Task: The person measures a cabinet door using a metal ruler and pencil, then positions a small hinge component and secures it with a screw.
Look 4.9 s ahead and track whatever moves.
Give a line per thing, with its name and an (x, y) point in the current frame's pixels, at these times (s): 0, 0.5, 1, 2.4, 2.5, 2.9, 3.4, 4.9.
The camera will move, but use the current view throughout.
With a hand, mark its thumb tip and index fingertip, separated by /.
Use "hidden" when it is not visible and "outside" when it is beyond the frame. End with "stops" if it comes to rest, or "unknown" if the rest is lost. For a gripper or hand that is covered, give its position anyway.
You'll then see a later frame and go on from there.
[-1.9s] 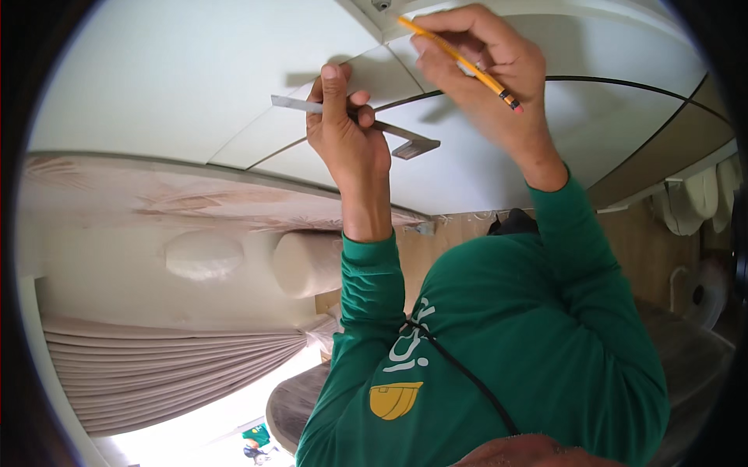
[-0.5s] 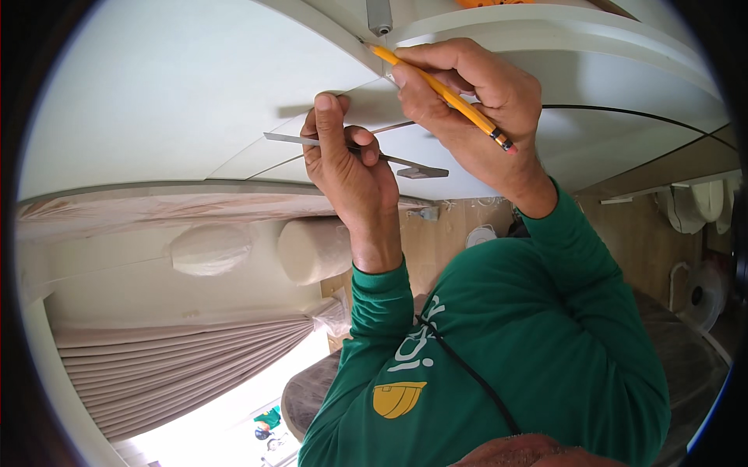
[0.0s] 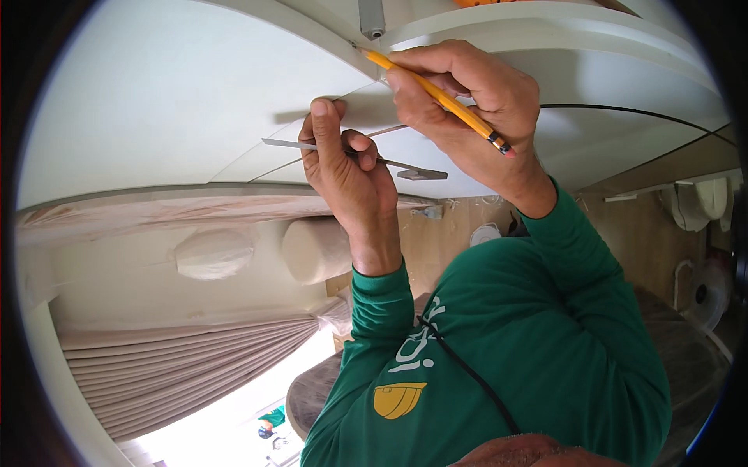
yellow pencil: (435, 99) (434, 99) (444, 123) (386, 290) (371, 308) (314, 319) (304, 301) hidden
metal try square ruler: (367, 158) (366, 157) (373, 173) (304, 413) (333, 423) (343, 392) (328, 397) hidden
white cabinet door: (187, 99) (187, 99) (187, 99) (206, 300) (211, 327) (218, 341) (269, 388) (269, 388)
left hand: (310, 109)/(325, 112) (309, 108)/(325, 113) (338, 121)/(349, 118) (292, 419)/(294, 403) (318, 428)/(316, 410) (324, 396)/(324, 379) (319, 373)/(316, 372) (229, 395)/(222, 392)
right hand: (395, 83)/(400, 63) (396, 96)/(407, 74) (402, 121)/(398, 57) (361, 313)/(328, 317) (357, 330)/(323, 338) (310, 347)/(284, 353) (305, 341)/(294, 337) (227, 288)/(232, 273)

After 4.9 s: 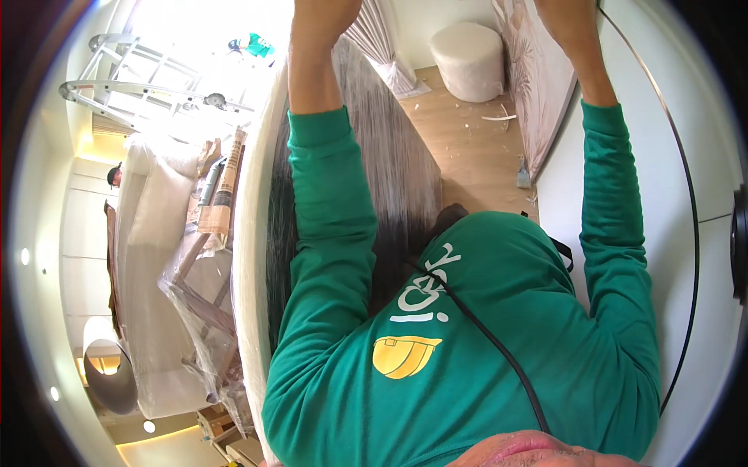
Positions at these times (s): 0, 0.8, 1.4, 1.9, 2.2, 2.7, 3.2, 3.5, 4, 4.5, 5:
yellow pencil: hidden hidden hidden hidden outside (504, 6) outside outside (490, 1) (590, 36) (699, 116)
metal try square ruler: hidden hidden hidden hidden hidden outside outside outside outside outside (681, 110)
left hand: outside outside outside outside outside outside outside outside outside outside (590, 109)/(591, 89)
right hand: outside outside outside outside outside outside outside outside outside (569, 24)/(537, 31) (672, 77)/(655, 90)

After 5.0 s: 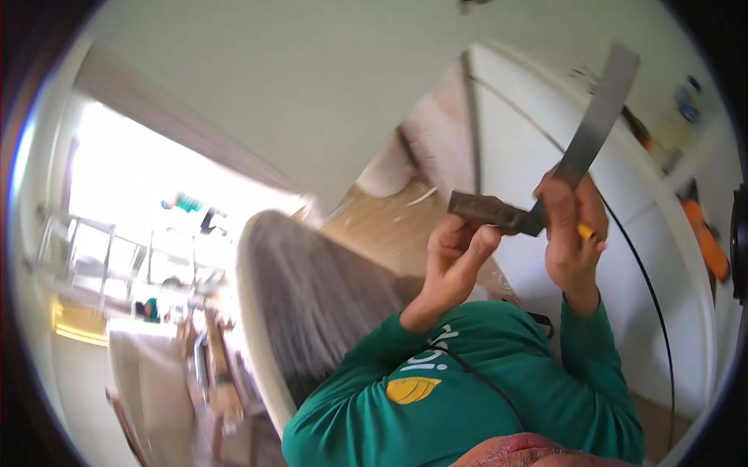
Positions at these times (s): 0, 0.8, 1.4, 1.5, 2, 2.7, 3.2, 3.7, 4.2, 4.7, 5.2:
yellow pencil: (584, 231) hidden hidden hidden (632, 122) stops
metal try square ruler: (573, 163) (603, 76) (610, 105) stops
white cabinet door: (292, 82) (292, 82) (292, 82) (292, 82) (292, 82) (292, 82) (292, 82) (292, 82) (292, 82) (292, 82) (358, 91)
left hand: (496, 234)/(492, 204) (495, 266)/(505, 250) (496, 274)/(503, 266) (495, 267)/(499, 264) (586, 67)/(595, 63) (612, 82)/(621, 86) (629, 116)/(632, 116) outside (570, 102)/(601, 87) (378, 265)/(359, 245) (307, 211)/(299, 179)
right hand: (558, 175)/(545, 186) (603, 98)/(601, 99) (599, 56)/(610, 51) (644, 123)/(650, 114) (729, 284)/(730, 282) (717, 293)/(721, 285) (720, 295)/(722, 287) (717, 281)/(720, 278) (725, 291)/(726, 286) (568, 321)/(561, 289) (503, 249)/(495, 238)

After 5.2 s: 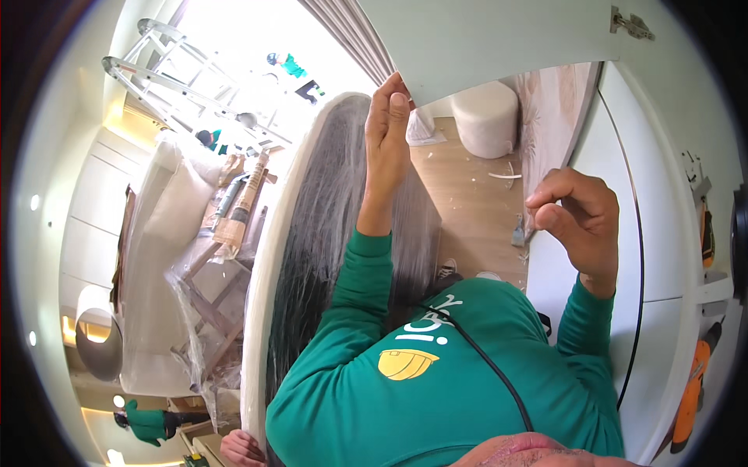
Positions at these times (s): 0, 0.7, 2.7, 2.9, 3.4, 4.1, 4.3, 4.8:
white cabinet door: (491, 35) (481, 61) stops
left hand: (398, 97)/(406, 74) (663, 132)/(690, 141) (682, 121)/(684, 116) (699, 124)/(709, 130) (701, 137)/(704, 130) (668, 133)/(673, 136) (603, 199)/(610, 198) (391, 172)/(397, 165)
right hand: (535, 215)/(535, 205) (619, 392)/(633, 384) (661, 455)/(658, 455) unknown

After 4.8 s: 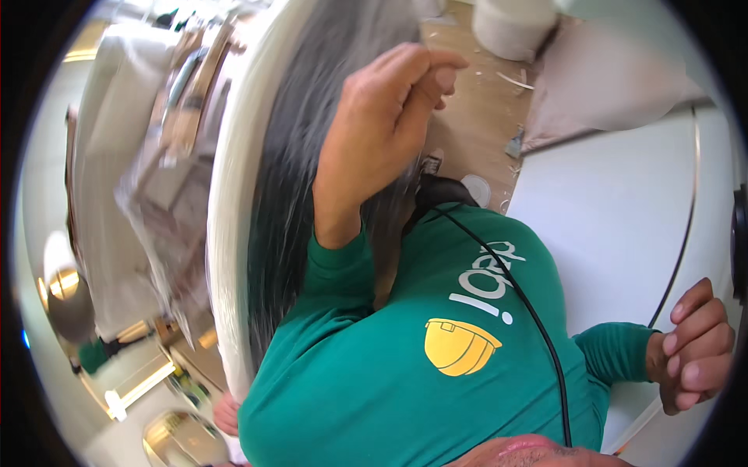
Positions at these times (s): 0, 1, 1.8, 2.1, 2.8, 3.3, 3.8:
left hand: (452, 83)/(461, 72) (409, 288)/(412, 283) (429, 268)/(421, 244) (451, 290)/(463, 283) (439, 277)/(451, 278) (430, 265)/(442, 274) (380, 257)/(381, 250)
right hand: (657, 422)/(672, 380) (504, 160)/(504, 149) (521, 162)/(520, 154) (522, 163)/(523, 155) (517, 184)/(515, 179) (508, 184)/(503, 177) (528, 178)/(524, 168)

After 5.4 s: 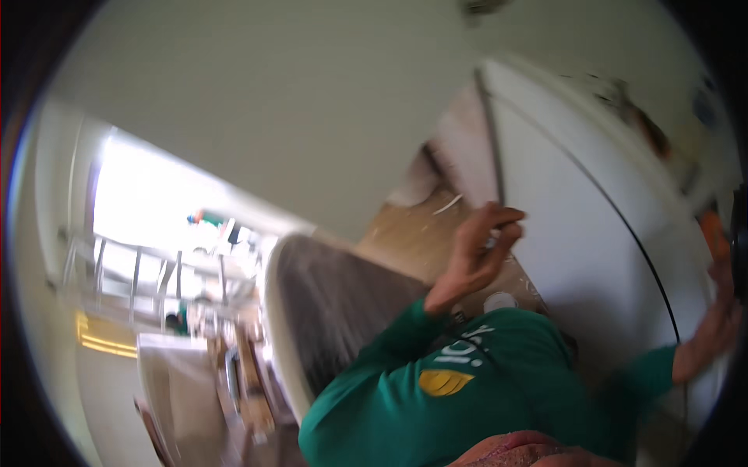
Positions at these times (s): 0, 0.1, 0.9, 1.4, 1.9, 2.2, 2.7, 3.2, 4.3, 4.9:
left hand: (519, 228)/(521, 215) (537, 212)/(536, 191) (595, 90)/(596, 88) (584, 51)/(589, 53) (578, 77)/(583, 72) (576, 84)/(581, 77) (591, 78)/(592, 79) (571, 47)/(570, 42) (659, 197)/(660, 194) (649, 195)/(646, 191)
right hand: (728, 258)/(724, 251) (724, 273)/(723, 259) (683, 271)/(694, 263) (701, 271)/(699, 278) (725, 275)/(729, 270) unknown

